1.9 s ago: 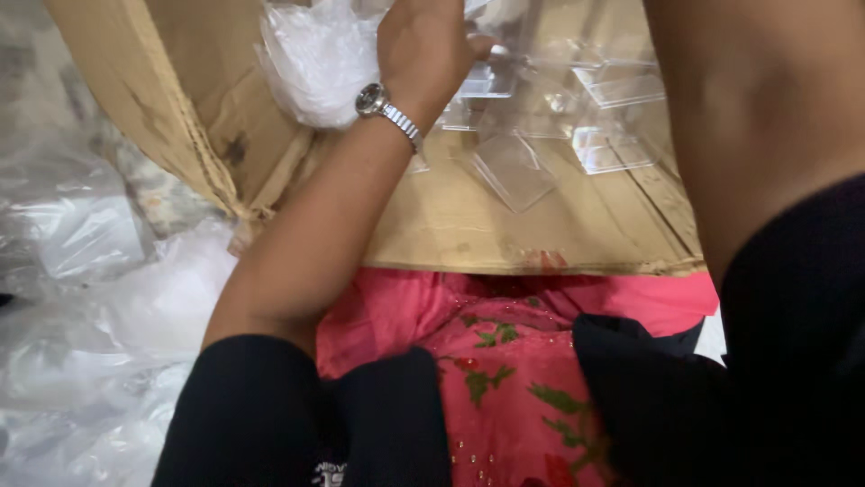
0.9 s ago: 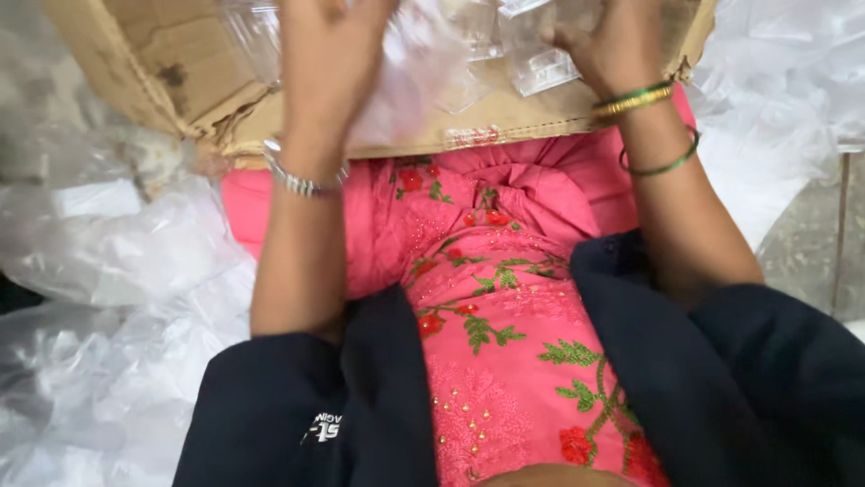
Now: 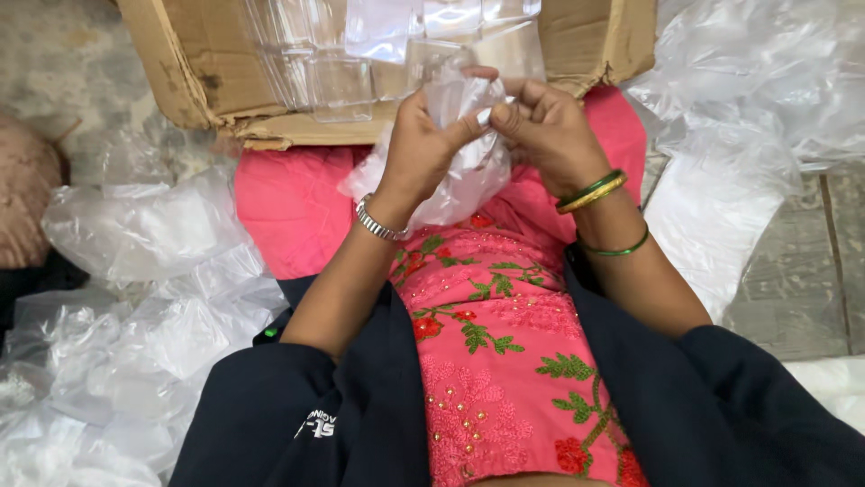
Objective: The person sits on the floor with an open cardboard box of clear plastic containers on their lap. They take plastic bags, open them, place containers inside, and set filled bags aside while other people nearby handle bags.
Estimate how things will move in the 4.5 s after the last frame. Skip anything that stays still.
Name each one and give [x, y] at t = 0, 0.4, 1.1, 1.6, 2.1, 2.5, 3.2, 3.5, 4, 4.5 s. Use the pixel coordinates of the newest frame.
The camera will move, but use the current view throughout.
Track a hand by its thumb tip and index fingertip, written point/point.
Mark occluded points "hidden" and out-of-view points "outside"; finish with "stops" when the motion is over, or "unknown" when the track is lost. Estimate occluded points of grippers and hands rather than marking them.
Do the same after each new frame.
bunch of thin plastic bags: [459, 156] [465, 156] [461, 161] [428, 173] [447, 145] [450, 149] [413, 220] [463, 225] [434, 176] [434, 140]
thin clear plastic bag: hidden hidden [502, 132] [485, 155] [469, 28] [479, 39] [564, 244] [648, 141] hidden hidden
clear plastic container: [511, 51] [511, 51] [511, 51] [511, 51] [511, 51] [506, 51] [590, 267] [663, 162] hidden hidden
left hand: [477, 113]/[472, 77] [476, 110]/[464, 95] [452, 89]/[468, 116] [445, 96]/[452, 118] [462, 76]/[464, 69] [451, 56]/[454, 46] [540, 147]/[521, 161] [520, 147]/[497, 136] [429, 98]/[427, 79] [403, 72]/[407, 38]
right hand: [508, 111]/[506, 86] [529, 115]/[530, 92] [546, 110]/[541, 102] [571, 128]/[560, 153] [532, 46]/[525, 23] [570, 36]/[565, 13] [564, 218]/[539, 199] [701, 142]/[698, 134] [770, 29]/[805, 23] [489, 74]/[480, 77]

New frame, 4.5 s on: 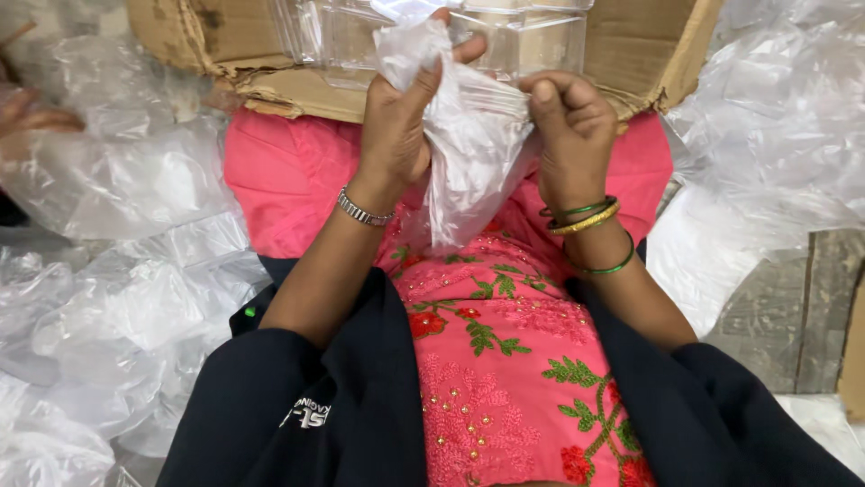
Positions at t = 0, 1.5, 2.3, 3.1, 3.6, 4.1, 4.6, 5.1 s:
bunch of thin plastic bags: [459, 142] [482, 182] [480, 160] [474, 235] [477, 234] [537, 190] [512, 178] [493, 202]
thin clear plastic bag: hidden [542, 154] [516, 83] [575, 222] [567, 258] hidden hidden hidden
clear plastic container: hidden hidden hidden [592, 213] [586, 255] hidden hidden hidden
left hand: [442, 63]/[451, 21] [493, 57]/[509, 79] [521, 17]/[506, 26] [556, 121]/[531, 155] [553, 130]/[544, 137] [540, 88]/[563, 67] [482, 74]/[489, 39] [489, 110]/[483, 88]
right hand: [533, 82]/[523, 82] [608, 90]/[605, 92] [577, 14]/outside [631, 154]/[596, 133] [613, 220]/[579, 201] unknown

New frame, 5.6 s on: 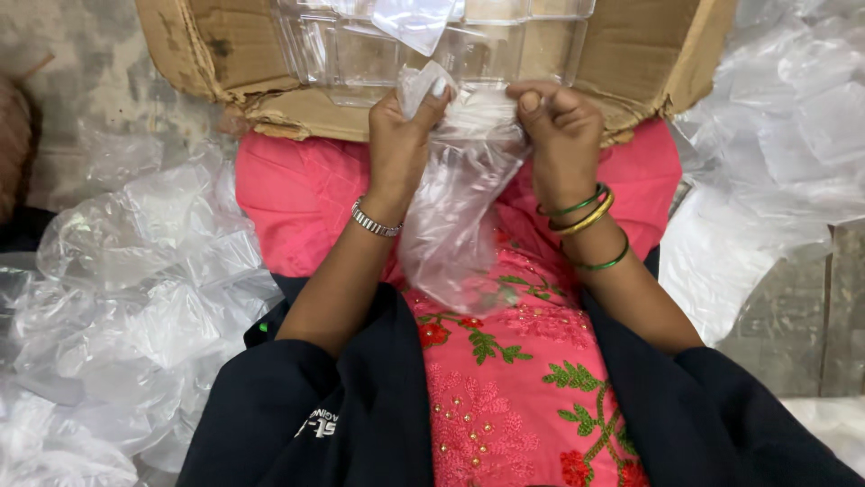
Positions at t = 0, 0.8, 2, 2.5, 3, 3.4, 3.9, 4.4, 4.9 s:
bunch of thin plastic bags: [453, 203] [391, 109] [385, 180] [380, 215] [491, 165] [480, 169] [445, 190] [439, 199] [407, 219]
thin clear plastic bag: [480, 119] [428, 24] [519, 189] [560, 253] hidden hidden hidden hidden hidden
clear plastic container: hidden hidden [547, 191] [579, 281] hidden hidden hidden hidden hidden
clear plastic container with lid: hidden hidden hidden hidden [483, 72] [483, 72] [483, 72] [483, 72] [466, 121]
left hand: [447, 90]/[450, 88] outside [503, 119]/[501, 103] [525, 123]/[512, 112] [507, 97]/[528, 77] [506, 106]/[510, 99] [446, 146]/[449, 158] [443, 173]/[454, 173] [403, 187]/[407, 183]
right hand: [520, 99]/[517, 99] outside [600, 218]/[571, 152] [637, 222]/[609, 165] outside [539, 140]/[543, 113] [539, 146]/[540, 138] [507, 116]/[509, 128] [477, 151]/[487, 133]

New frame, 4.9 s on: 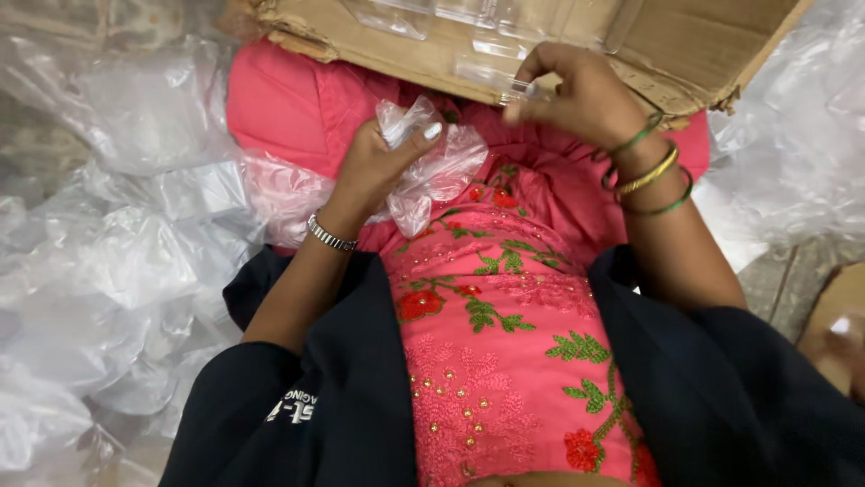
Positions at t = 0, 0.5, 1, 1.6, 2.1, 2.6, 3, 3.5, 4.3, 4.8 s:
bunch of thin plastic bags: [430, 169] [425, 173] [426, 151] [419, 139] [475, 140] [501, 165] [491, 190] [488, 196] [514, 209] [558, 154]
clear plastic container with lid: [507, 70] [489, 51] [495, 17] outside [629, 99] [559, 111] [569, 133] [565, 150] [608, 172] [638, 179]
left hand: [432, 133]/[434, 130] [447, 113]/[453, 113] [442, 109]/[444, 105] [424, 86]/[431, 84] [467, 60]/[526, 76] [526, 48]/[564, 64] [561, 101]/[578, 87] [553, 106]/[570, 90] [612, 140]/[623, 127] [615, 120]/[635, 92]
right hand: [512, 106]/[524, 88] [484, 152]/[510, 27] [497, 33]/outside [533, 3]/outside [616, 112]/[664, 14] [585, 183]/[631, 81] [609, 158]/[714, 53] [582, 184]/[642, 86] [608, 211]/[685, 129] [626, 173]/[711, 123]

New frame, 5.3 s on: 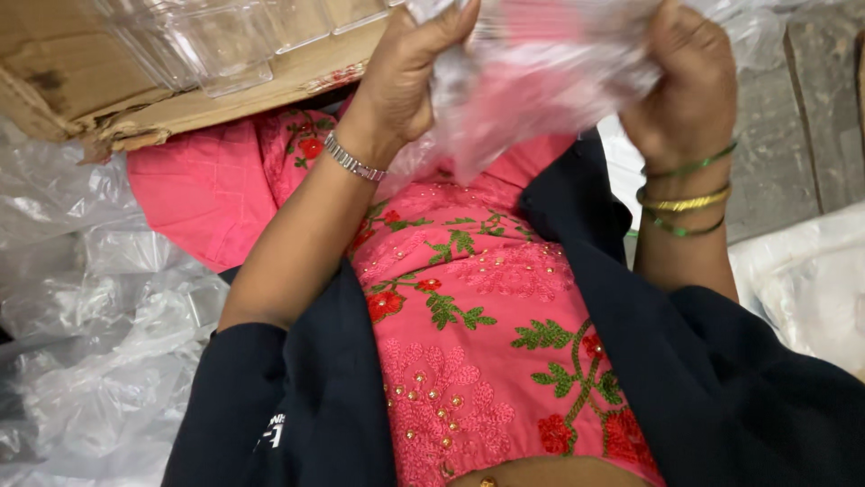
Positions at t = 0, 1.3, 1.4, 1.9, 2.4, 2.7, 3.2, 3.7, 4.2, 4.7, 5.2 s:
bunch of thin plastic bags: [453, 101] [502, 159] [498, 163] [487, 171] [494, 163] [495, 163] [495, 162] [465, 155] [459, 153] [450, 153] [440, 140]
clear plastic container with lid: hidden [521, 43] [514, 73] [504, 83] [511, 71] [515, 77] [530, 75] [524, 78] [542, 78] [533, 75] [545, 82]
left hand: [480, 12]/[488, 9] [524, 57]/[524, 35] [509, 64]/[514, 40] [502, 92]/[507, 82] [482, 68]/[510, 68] [488, 73]/[509, 73] [512, 77]/[526, 74] [506, 70]/[522, 61] [523, 70]/[534, 47] [520, 58]/[531, 41] [481, 28]/[488, 48]
right hand: [660, 25]/[649, 51] [559, 76]/[557, 60] [577, 71]/[566, 71] [633, 118]/[643, 109] [545, 101]/[558, 60] [538, 146]/[558, 64] [551, 134]/[611, 2] [533, 136]/[565, 16] [553, 123]/[575, 1] [539, 121]/outside [517, 112]/[570, 17]

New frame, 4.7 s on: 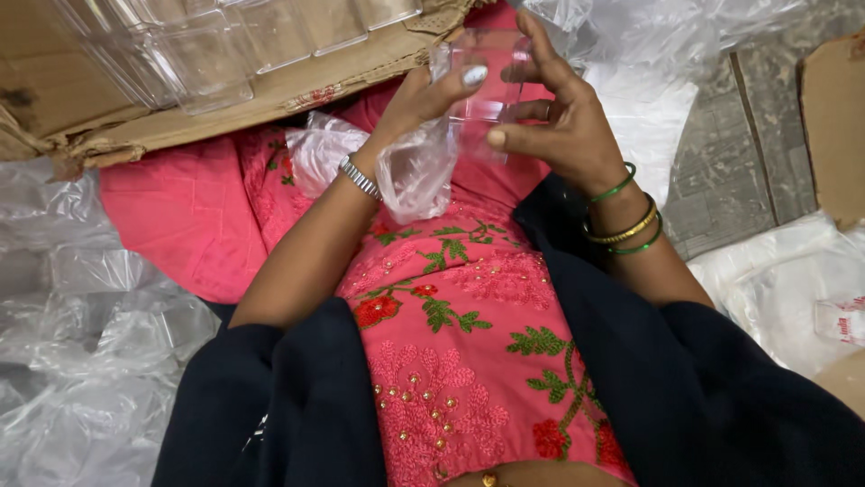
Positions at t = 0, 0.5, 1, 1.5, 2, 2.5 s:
bunch of thin plastic bags: [408, 169] [401, 156] [418, 128] [364, 156] [345, 160] [319, 164]
clear plastic container with lid: [487, 95] [505, 101] [522, 107] [522, 107] [514, 124] [494, 134]
thin clear plastic bag: hidden hidden hidden [499, 66] [514, 102] [484, 113]
left hand: [471, 78]/[485, 62] [437, 49]/[445, 68] [441, 20]/[440, 50] [458, 70]/[466, 95] [462, 110]/[466, 114] [443, 130]/[438, 121]
right hand: [494, 139]/[529, 13] [479, 129]/[527, 39] [457, 235]/[440, 184] [574, 59]/[563, 45] [545, 119]/[537, 111] [509, 144]/[533, 86]

